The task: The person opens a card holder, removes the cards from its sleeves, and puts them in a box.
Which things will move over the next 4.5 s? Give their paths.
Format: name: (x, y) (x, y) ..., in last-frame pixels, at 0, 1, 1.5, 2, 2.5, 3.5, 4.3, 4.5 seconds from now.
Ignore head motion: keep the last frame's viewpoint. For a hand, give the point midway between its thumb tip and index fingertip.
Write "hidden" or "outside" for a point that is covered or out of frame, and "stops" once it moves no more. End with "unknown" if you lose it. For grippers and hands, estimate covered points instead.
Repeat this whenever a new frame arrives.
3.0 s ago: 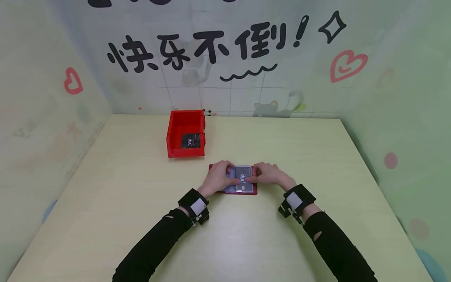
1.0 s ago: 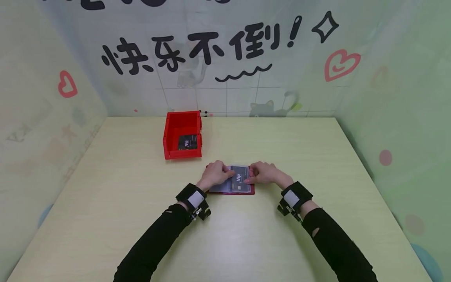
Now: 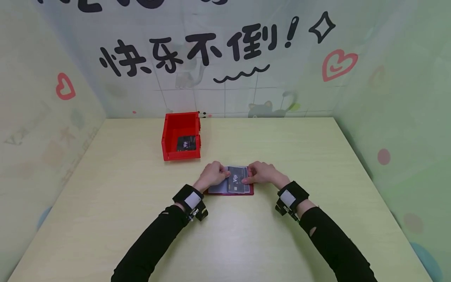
black VIP card: (236, 179) (233, 180) (235, 179) (234, 179) (234, 179) (199, 163) (177, 133) (182, 136)
left hand: (226, 174) (223, 175) (223, 174) (223, 174) (222, 175) (193, 154) (176, 135) (180, 140)

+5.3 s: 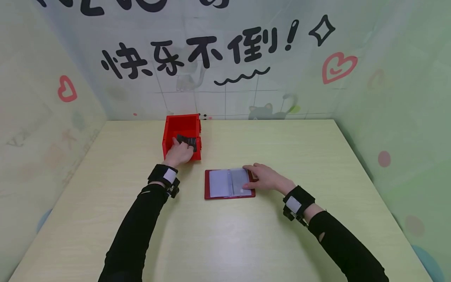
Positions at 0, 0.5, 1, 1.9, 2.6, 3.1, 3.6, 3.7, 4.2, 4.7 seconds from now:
left hand: (189, 148) (188, 143) (222, 167) (235, 171) (221, 168) (216, 169) (226, 177) stops

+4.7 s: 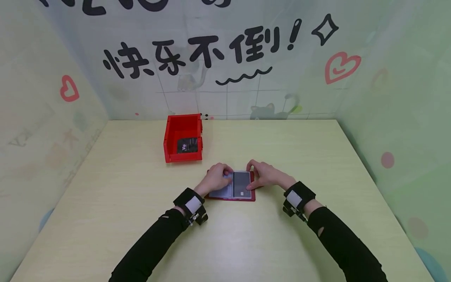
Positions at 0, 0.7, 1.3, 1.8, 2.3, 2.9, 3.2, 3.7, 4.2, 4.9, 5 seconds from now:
black card with chip: (242, 184) (241, 184) (241, 184) (241, 184) (237, 184) (226, 180) (225, 180) (215, 169) (197, 147) (186, 140) (187, 141)
left hand: (229, 174) (231, 179) (231, 178) (230, 179) (227, 178) (221, 172) (220, 171) (209, 163) (192, 143) (181, 141) (182, 141)

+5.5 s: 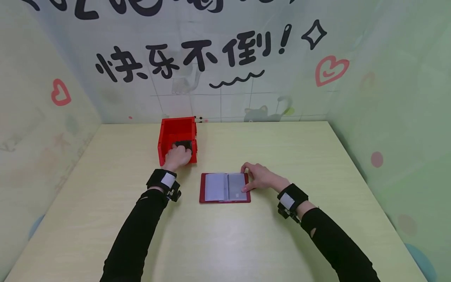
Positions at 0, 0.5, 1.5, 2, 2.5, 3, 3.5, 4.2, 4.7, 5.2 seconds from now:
left hand: (186, 153) (197, 150) (234, 189) (232, 176) (217, 178) (225, 181) (225, 179) (225, 181) (226, 182) (222, 180)

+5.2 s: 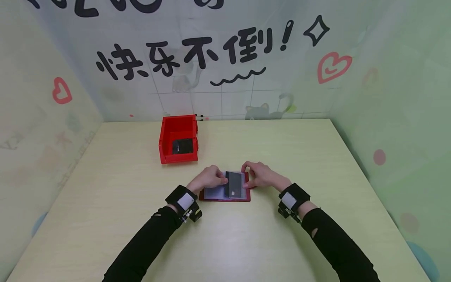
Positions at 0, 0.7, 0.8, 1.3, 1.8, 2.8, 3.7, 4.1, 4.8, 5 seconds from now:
black card with chip: (233, 184) (217, 176) (213, 169) (180, 141) (185, 142) stops
left hand: (223, 178) (211, 171) (206, 166) (174, 139) (183, 144) (197, 149) (232, 178) (234, 173) (224, 170) (221, 169)

